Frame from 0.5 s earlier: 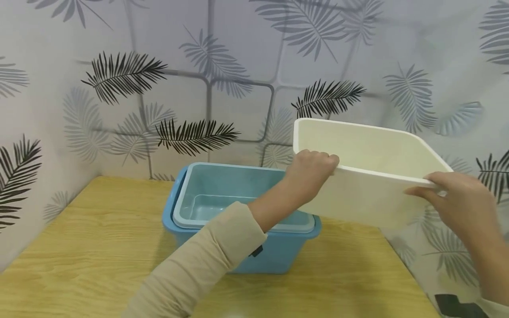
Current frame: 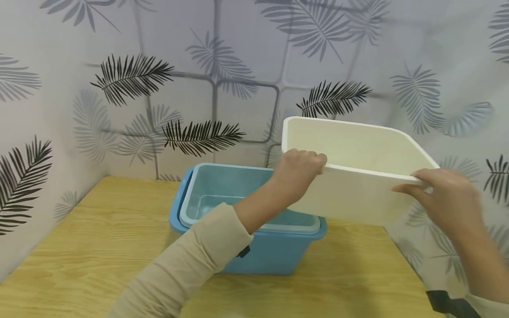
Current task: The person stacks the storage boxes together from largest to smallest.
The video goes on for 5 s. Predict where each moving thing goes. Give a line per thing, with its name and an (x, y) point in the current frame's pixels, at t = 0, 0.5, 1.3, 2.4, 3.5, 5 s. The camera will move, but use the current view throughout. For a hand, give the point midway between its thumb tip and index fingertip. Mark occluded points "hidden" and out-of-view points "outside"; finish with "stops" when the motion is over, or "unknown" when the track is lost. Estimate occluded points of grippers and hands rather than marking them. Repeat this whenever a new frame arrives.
white plastic storage box: (355, 170) (338, 168) (305, 162) (270, 163) (257, 178) (251, 191)
left hand: (315, 171) (300, 169) (271, 165) (239, 165) (226, 182) (223, 203)
right hand: (395, 182) (377, 181) (347, 177) (315, 174) (299, 187) (289, 208)

